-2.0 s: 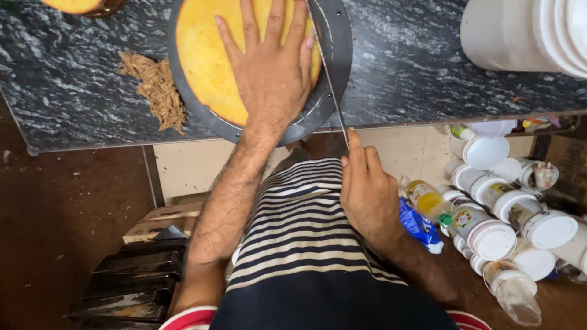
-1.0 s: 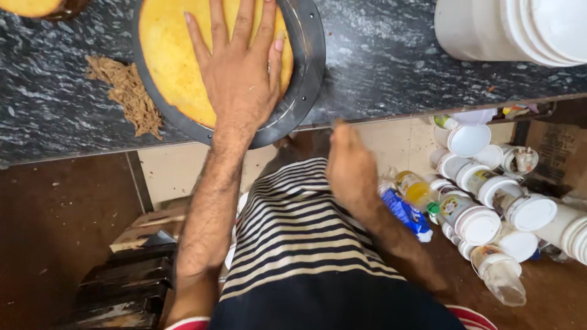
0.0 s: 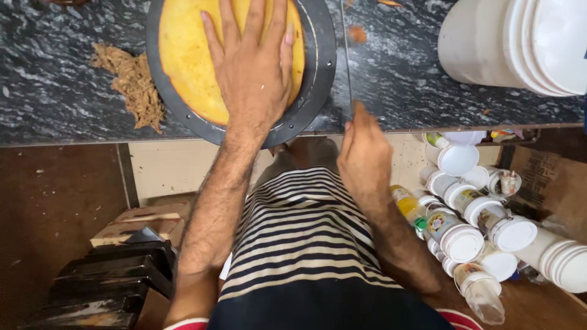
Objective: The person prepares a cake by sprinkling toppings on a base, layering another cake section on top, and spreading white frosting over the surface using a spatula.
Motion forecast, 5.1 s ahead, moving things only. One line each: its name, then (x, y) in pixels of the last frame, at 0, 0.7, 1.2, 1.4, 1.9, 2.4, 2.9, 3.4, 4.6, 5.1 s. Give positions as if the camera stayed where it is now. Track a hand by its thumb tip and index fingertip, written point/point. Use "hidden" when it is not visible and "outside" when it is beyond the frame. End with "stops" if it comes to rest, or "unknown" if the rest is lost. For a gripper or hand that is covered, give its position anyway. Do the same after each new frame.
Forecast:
round yellow sponge cake: (231, 53) (223, 52) (225, 53) (223, 54) (221, 52) (224, 54) (225, 55) (214, 57) (220, 57) (224, 52)
dark grey cake turntable: (241, 60) (233, 59) (237, 59) (234, 59) (231, 55) (234, 58) (233, 60) (221, 62) (228, 62) (232, 59)
long serrated knife with wooden handle: (349, 73) (308, 80) (355, 59) (308, 86) (308, 77) (333, 74) (303, 68) (332, 84) (308, 76) (311, 80)
left hand: (290, 36)/outside (288, 36)/outside (281, 32)/outside (283, 29)/outside (284, 36)/outside (279, 31)/outside (283, 33)/outside (292, 39)/outside (280, 36)/outside (285, 27)/outside
right hand: (347, 129)/(352, 106) (320, 133)/(323, 107) (351, 114)/(354, 91) (330, 148)/(330, 123) (323, 130)/(324, 105) (339, 127)/(338, 119) (320, 121)/(320, 109) (340, 138)/(342, 127) (327, 140)/(328, 112) (330, 149)/(331, 117)

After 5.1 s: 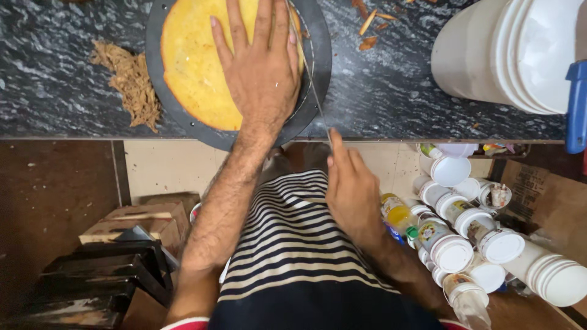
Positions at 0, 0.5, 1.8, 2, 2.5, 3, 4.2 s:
round yellow sponge cake: (231, 57) (233, 58) (223, 64) (223, 64) (229, 66) (230, 66) (227, 70)
dark grey cake turntable: (238, 63) (240, 64) (232, 69) (232, 68) (236, 71) (238, 71) (235, 75)
long serrated knife with wooden handle: (314, 87) (307, 63) (301, 60) (317, 98) (307, 79) (338, 73) (299, 64)
left hand: (291, 36)/outside (293, 43)/(282, 1) (288, 50)/(274, 7) (288, 52)/(275, 9) (288, 48)/(273, 9) (288, 49)/(278, 10) (288, 52)/(275, 16)
right hand: (329, 154)/(331, 123) (321, 117)/(323, 87) (316, 114)/(316, 83) (334, 151)/(334, 121) (324, 134)/(323, 102) (346, 134)/(347, 104) (318, 117)/(317, 86)

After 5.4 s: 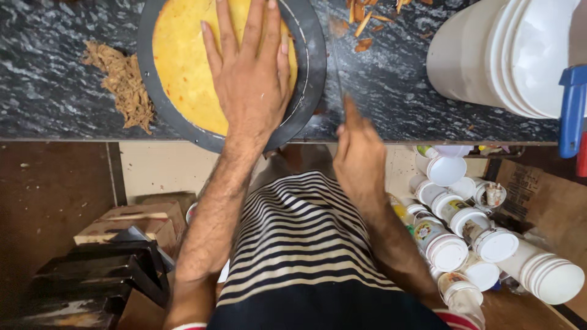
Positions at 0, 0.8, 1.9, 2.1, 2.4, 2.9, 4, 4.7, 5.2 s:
long serrated knife with wooden handle: (337, 69) (343, 71) (307, 77) (301, 56) (341, 65) (306, 81) (298, 58) (324, 75) (292, 60)
left hand: (284, 49)/(275, 5) (280, 41)/outside (280, 30)/outside (283, 31)/outside (279, 32)/outside (280, 36)/outside (276, 39)/outside (276, 34)/outside (275, 35)/outside
right hand: (345, 131)/(345, 98) (347, 129)/(348, 97) (329, 144)/(328, 109) (318, 114)/(318, 80) (348, 126)/(350, 93) (333, 153)/(329, 120) (319, 116)/(316, 84) (339, 140)/(339, 107) (314, 124)/(314, 88)

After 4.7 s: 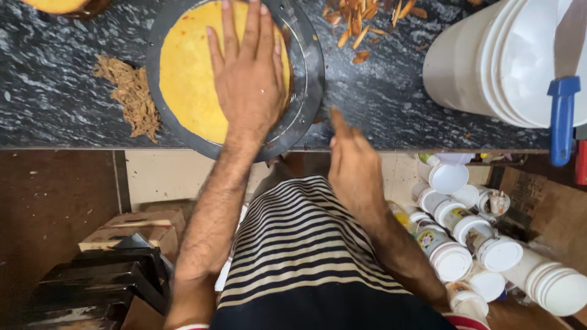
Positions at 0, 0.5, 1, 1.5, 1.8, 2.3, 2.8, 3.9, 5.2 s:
round yellow sponge cake: (225, 72) (221, 68) (216, 71) (209, 76) (209, 71) (217, 70) (219, 73) (220, 73) (261, 58)
dark grey cake turntable: (235, 74) (232, 69) (228, 73) (221, 78) (222, 71) (228, 73) (231, 76) (231, 79) (263, 68)
long serrated knife with wooden handle: (322, 82) (291, 67) (330, 85) (275, 71) (308, 98) (290, 72) (319, 83) (298, 93) (347, 105)
left hand: (276, 45)/(263, 6) (275, 46)/(261, 4) (270, 48)/(258, 7) (265, 52)/(248, 15) (265, 50)/(251, 14) (274, 51)/(256, 12) (269, 45)/(251, 6) (272, 48)/(258, 9) (177, 66)/(193, 62)
right hand: (337, 144)/(336, 112) (313, 129)/(312, 94) (341, 143)/(344, 110) (307, 120)/(301, 88) (325, 149)/(324, 119) (315, 127)/(312, 96) (335, 145)/(336, 113) (319, 139)/(317, 107) (354, 133)/(370, 111)

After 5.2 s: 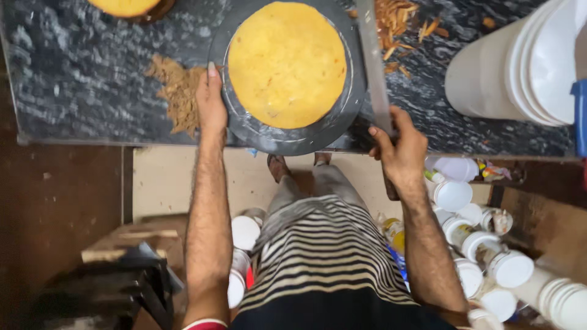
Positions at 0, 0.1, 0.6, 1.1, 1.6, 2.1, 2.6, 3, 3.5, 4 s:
round yellow sponge cake: (286, 64) (287, 64) (269, 56) (277, 58) (284, 53) (282, 52) (275, 53) (273, 55) (277, 50) (278, 62)
dark grey cake turntable: (288, 73) (289, 73) (274, 63) (278, 67) (282, 63) (283, 59) (278, 65) stops
long serrated knife with wooden handle: (378, 90) (372, 91) (381, 128) (427, 75) (401, 67) stops
left hand: (210, 72)/(221, 71) (212, 64)/(226, 64) (283, 157)/(282, 148) (297, 136)/(283, 129) (203, 127)/(199, 125) (218, 121)/(222, 109) (237, 69)/(194, 56) (211, 64)/(172, 53) (234, 61)/(200, 43) (232, 60)/(187, 37)
right hand: (373, 127)/(387, 108) (372, 130)/(385, 106) (383, 162)/(389, 134) (427, 103)/(429, 85) (315, 164)/(299, 135) (382, 86)/(390, 56) (332, 47)/outside (330, 58)/(356, 7) (344, 24)/outside (322, 47)/(347, 0)

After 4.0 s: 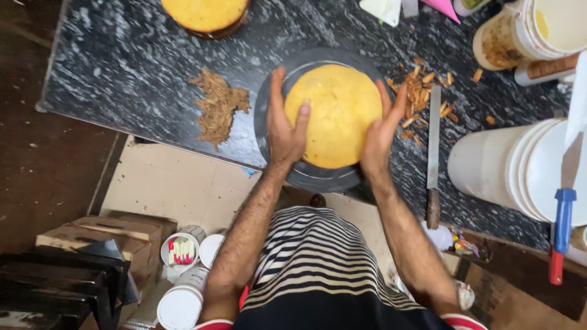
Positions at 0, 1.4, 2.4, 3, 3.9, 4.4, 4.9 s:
round yellow sponge cake: (333, 116) (333, 120) (329, 117) (320, 115) (329, 114) (323, 112) (323, 120)
left hand: (304, 105)/(273, 73) (370, 135)/(363, 83) (302, 125)/(264, 96) (301, 117)/(270, 92) (310, 87)/(300, 50) (366, 131)/(358, 75) (362, 133)/(348, 84)
right hand: (381, 121)/(408, 91) (424, 114)/(408, 77) (376, 159)/(394, 120) (364, 108)/(360, 66) (367, 127)/(388, 89) (419, 125)/(415, 86) (410, 125)/(412, 87)

